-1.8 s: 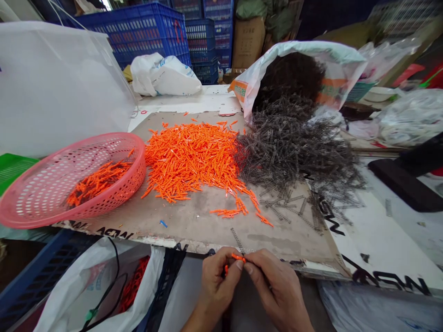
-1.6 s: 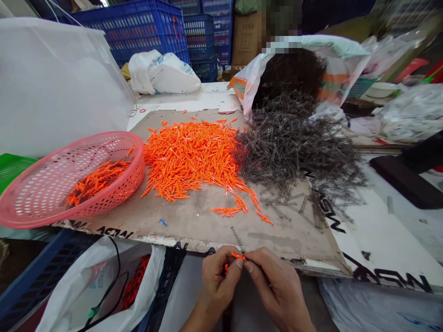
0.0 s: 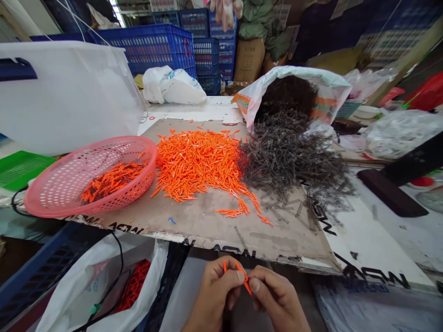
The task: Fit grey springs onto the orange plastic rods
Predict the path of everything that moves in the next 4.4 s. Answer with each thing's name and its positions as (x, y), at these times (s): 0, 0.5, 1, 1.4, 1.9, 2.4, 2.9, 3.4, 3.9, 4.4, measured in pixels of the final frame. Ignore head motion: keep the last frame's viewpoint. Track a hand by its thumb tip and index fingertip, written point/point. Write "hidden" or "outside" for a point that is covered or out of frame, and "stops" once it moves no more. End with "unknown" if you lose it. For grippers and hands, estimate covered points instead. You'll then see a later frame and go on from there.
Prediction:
small bunch of orange plastic rods: (239, 272) (237, 270) (241, 276) (241, 277) (241, 275) (241, 273) (154, 227) hidden hidden hidden
left hand: (244, 274)/(242, 282) (242, 271)/(241, 279) (249, 278)/(253, 285) (249, 280)/(255, 285) (246, 279)/(252, 290) (247, 277)/(247, 289) (161, 224)/(160, 225) (142, 185)/(139, 171) (255, 235)/(253, 211) (249, 211)/(247, 193)
right hand: (250, 281)/(246, 299) (255, 285)/(249, 285) (255, 286)/(251, 285) (256, 285)/(252, 281) (253, 286)/(248, 286) (251, 280)/(249, 297) (249, 274)/(243, 264) (246, 272)/(239, 266) (273, 266)/(267, 254) (254, 235)/(249, 218)

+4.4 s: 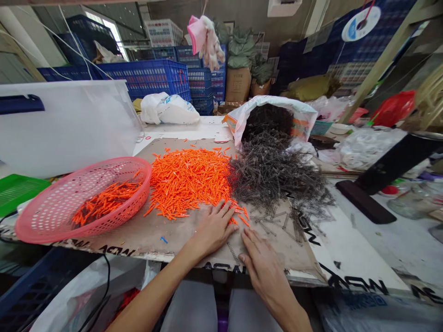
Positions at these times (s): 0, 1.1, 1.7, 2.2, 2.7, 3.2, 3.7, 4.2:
orange plastic rod: hidden (250, 241) (253, 242) (239, 255) (237, 262) (238, 263) (237, 265) (224, 259)
grey spring: hidden hidden hidden (249, 264) (245, 268) (245, 270) (242, 271) (228, 266)
left hand: (239, 226)/(238, 209) (216, 244)/(217, 221) (250, 242)/(255, 249) (244, 256)/(242, 261) (241, 263)/(239, 268) (242, 267)/(241, 272) (240, 271)/(242, 277) (227, 258)/(226, 264)
right hand: (245, 250)/(240, 233) (262, 253)/(258, 249) (269, 252)/(264, 247) (252, 270)/(245, 267) (247, 274)/(243, 275) (247, 277)/(242, 273) (244, 276)/(237, 284) (242, 277)/(241, 265)

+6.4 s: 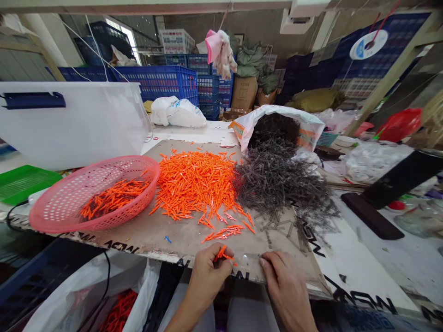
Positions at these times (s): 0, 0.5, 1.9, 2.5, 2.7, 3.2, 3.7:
orange plastic rod: (220, 254) (226, 258) stops
orange plastic rod: (229, 258) (236, 259) (237, 256) stops
grey spring: (255, 256) (245, 269) (243, 266) stops
left hand: (232, 261)/(234, 263) (244, 266)/(244, 267) (242, 260)/(241, 269) stops
right hand: (263, 260)/(261, 261) (247, 275)/(245, 281) (248, 274)/(244, 277) stops

